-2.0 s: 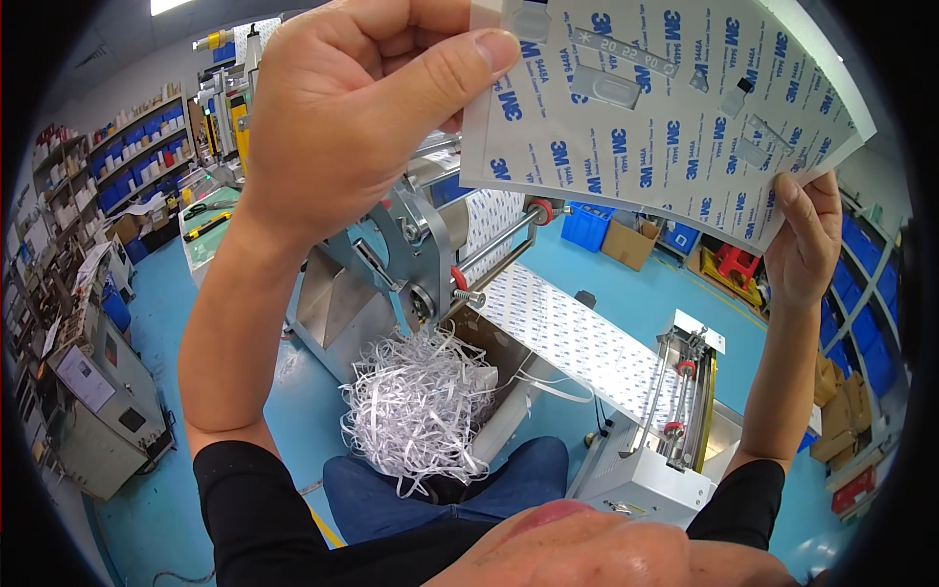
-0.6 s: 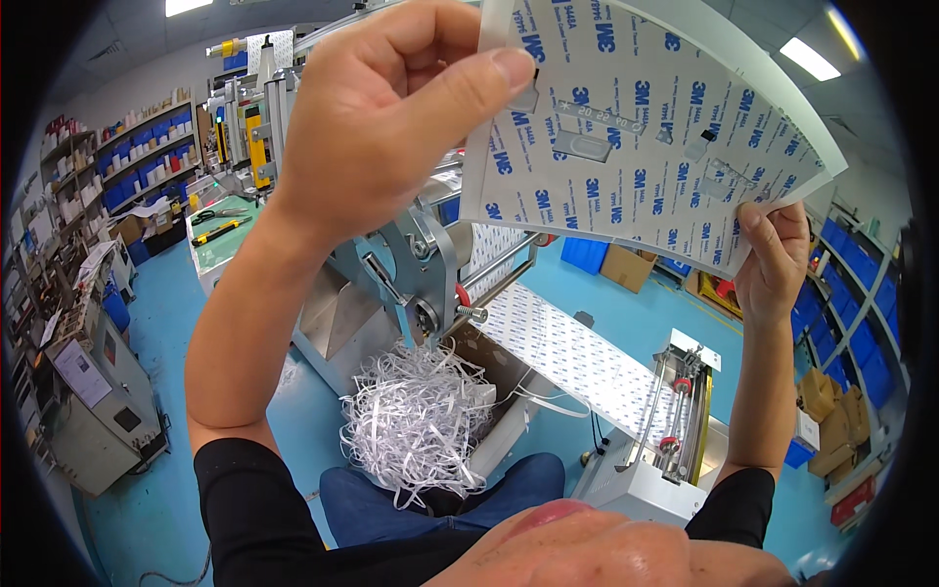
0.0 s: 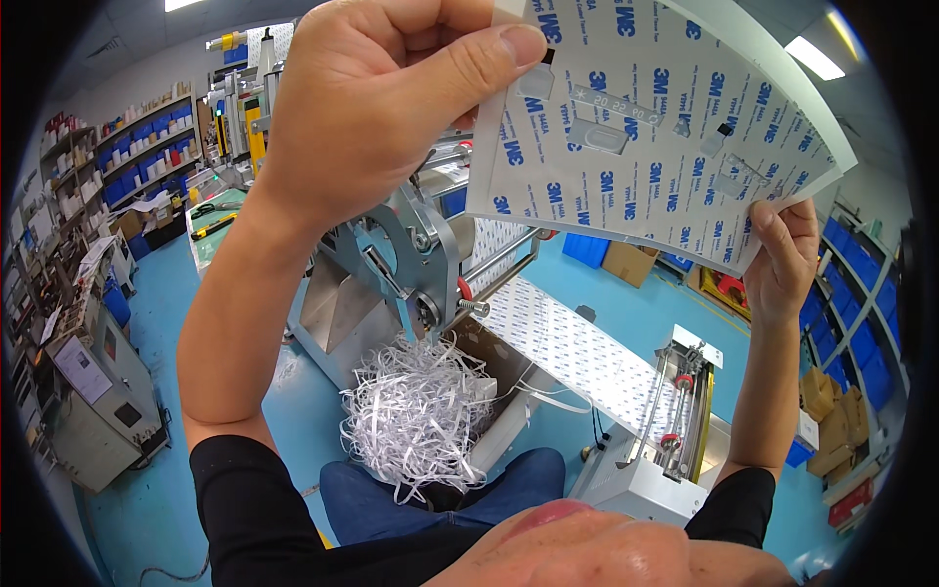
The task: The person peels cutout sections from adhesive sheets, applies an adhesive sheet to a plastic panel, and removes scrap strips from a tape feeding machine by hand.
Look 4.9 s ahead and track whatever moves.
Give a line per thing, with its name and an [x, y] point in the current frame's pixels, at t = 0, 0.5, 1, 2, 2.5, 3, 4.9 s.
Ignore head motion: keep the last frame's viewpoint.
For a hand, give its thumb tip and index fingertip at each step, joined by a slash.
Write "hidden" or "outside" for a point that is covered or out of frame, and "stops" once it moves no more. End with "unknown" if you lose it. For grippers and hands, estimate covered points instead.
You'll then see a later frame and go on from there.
white 3M adhesive sheet with cutouts: [660, 126] [660, 128] [652, 126] [641, 143] [637, 149] [633, 152] [628, 160]
black plastic panel with translucent border: [763, 53] [762, 55] [778, 63] [822, 122] [829, 135] [826, 137] [814, 135]

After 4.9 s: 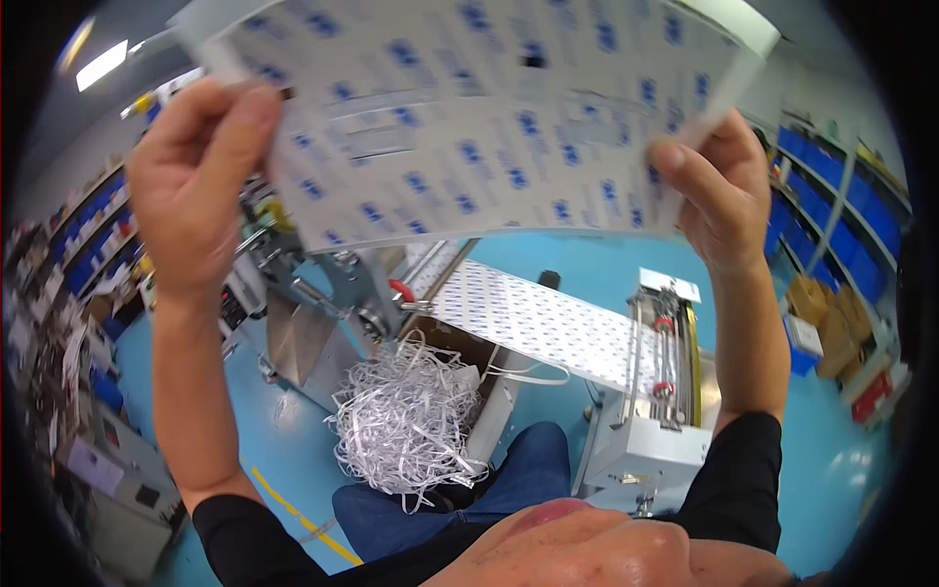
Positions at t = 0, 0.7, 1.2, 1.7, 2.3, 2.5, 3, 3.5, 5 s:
white 3M adhesive sheet with cutouts: [481, 125] [524, 101] [525, 123] [508, 275] [521, 296] [526, 289] [497, 337] [450, 415] [470, 390]
black plastic panel with translucent border: [726, 21] outside outside [460, 189] [471, 215] [479, 217] [455, 403] [332, 450] [499, 468]
left hand: [253, 103]/[265, 90] [274, 106]/[291, 90] [295, 129]/[308, 116] [394, 306]/[411, 289] [417, 333]/[421, 325] [410, 323]/[416, 313] [399, 368]/[399, 376] [275, 470]/[276, 469] [433, 452]/[436, 456]
right hand: [667, 159]/[646, 106] [679, 151]/[660, 103] [669, 167]/[651, 119] [608, 285]/[599, 249] [611, 304]/[604, 271] [608, 303]/[602, 270] [561, 345]/[555, 338] [490, 434]/[484, 432] [553, 481]/[555, 482]

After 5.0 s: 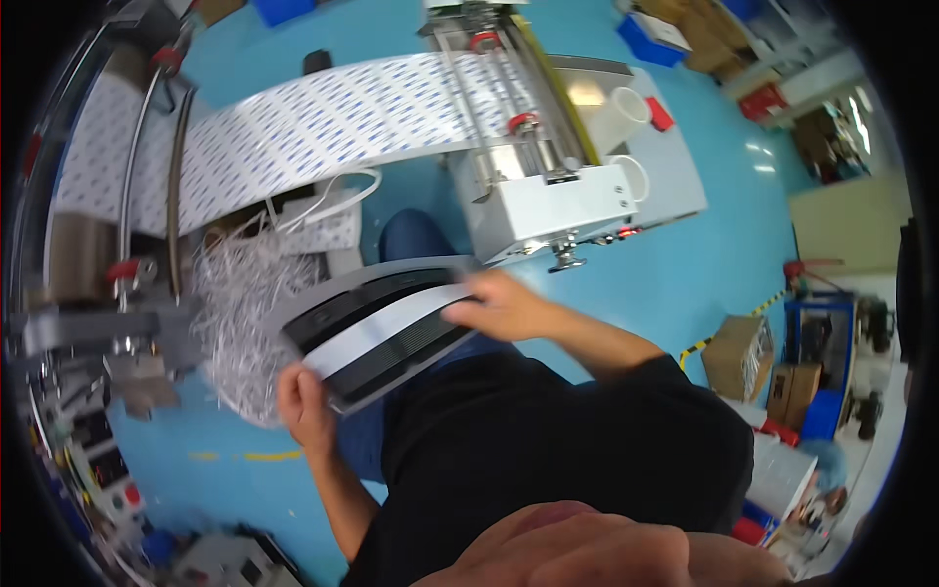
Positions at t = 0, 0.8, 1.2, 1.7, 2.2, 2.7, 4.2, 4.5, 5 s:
black plastic panel with translucent border: [384, 330] [693, 189] [683, 184] [676, 176] [666, 163] stops
long white scrap strip: [335, 205] [335, 205] [335, 205] [335, 205] [335, 205] [335, 205] [314, 236] [306, 234] [298, 224]
left hand: [307, 371]/[314, 369] [314, 249]/[311, 251] [332, 272]/[328, 276] [249, 372]/[250, 377] [124, 504]/[112, 509] [260, 321]/[246, 304] [227, 326]/[237, 333] [222, 321]/[231, 320] [223, 303]/[228, 302]
right hand: [454, 316]/[458, 308] [690, 211]/[686, 212] [707, 212]/[704, 210] [660, 84]/[654, 77] [408, 184]/[396, 172] [414, 302]/[393, 287] [418, 299]/[403, 286] [425, 298]/[402, 285] [422, 293]/[402, 278]

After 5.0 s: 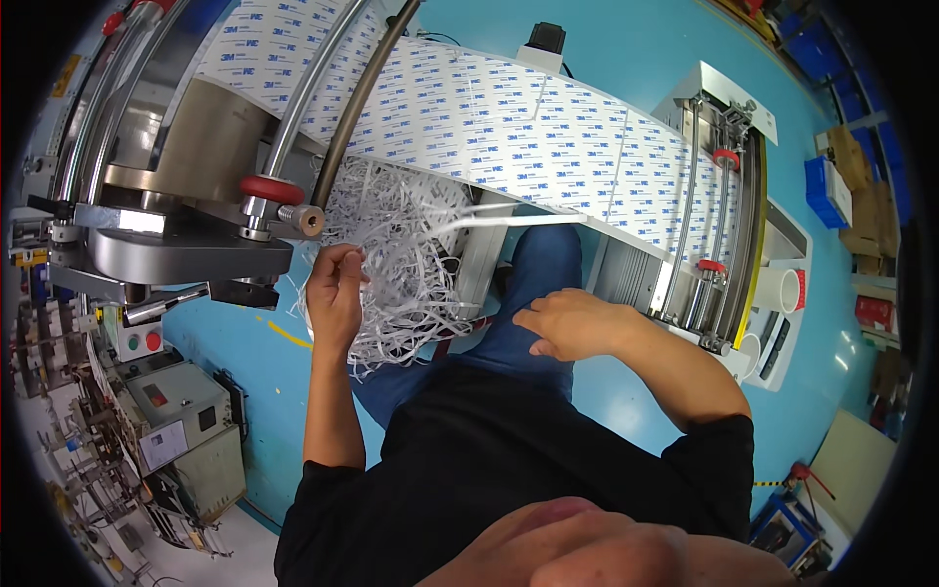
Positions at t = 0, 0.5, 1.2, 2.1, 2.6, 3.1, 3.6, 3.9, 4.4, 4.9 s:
long white scrap strip: [469, 225] [459, 258] [450, 255] [440, 269] [462, 253] [496, 209] [513, 231] [501, 251] [479, 254] [482, 260]
left hand: [354, 255]/[358, 254] [308, 309]/[314, 311] [279, 320]/[287, 319] [261, 343]/[267, 341] [267, 347]/[271, 344] [300, 309]/[297, 300] [413, 220]/[412, 230] [381, 258]/[376, 265] [354, 285]/[350, 288] [359, 280]/[356, 280]

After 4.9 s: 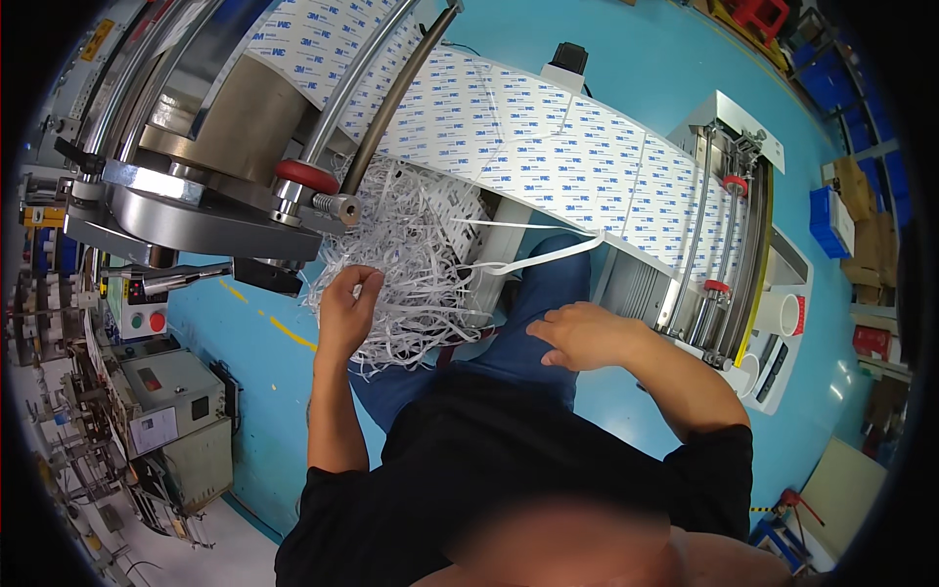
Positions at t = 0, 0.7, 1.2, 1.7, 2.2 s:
long white scrap strip: [499, 269] [474, 287] [472, 272] [478, 279] [479, 289]
left hand: [377, 279]/[374, 278] [310, 311]/[317, 317] [285, 292]/[296, 298] [361, 305]/[351, 310] [332, 319]/[326, 328]

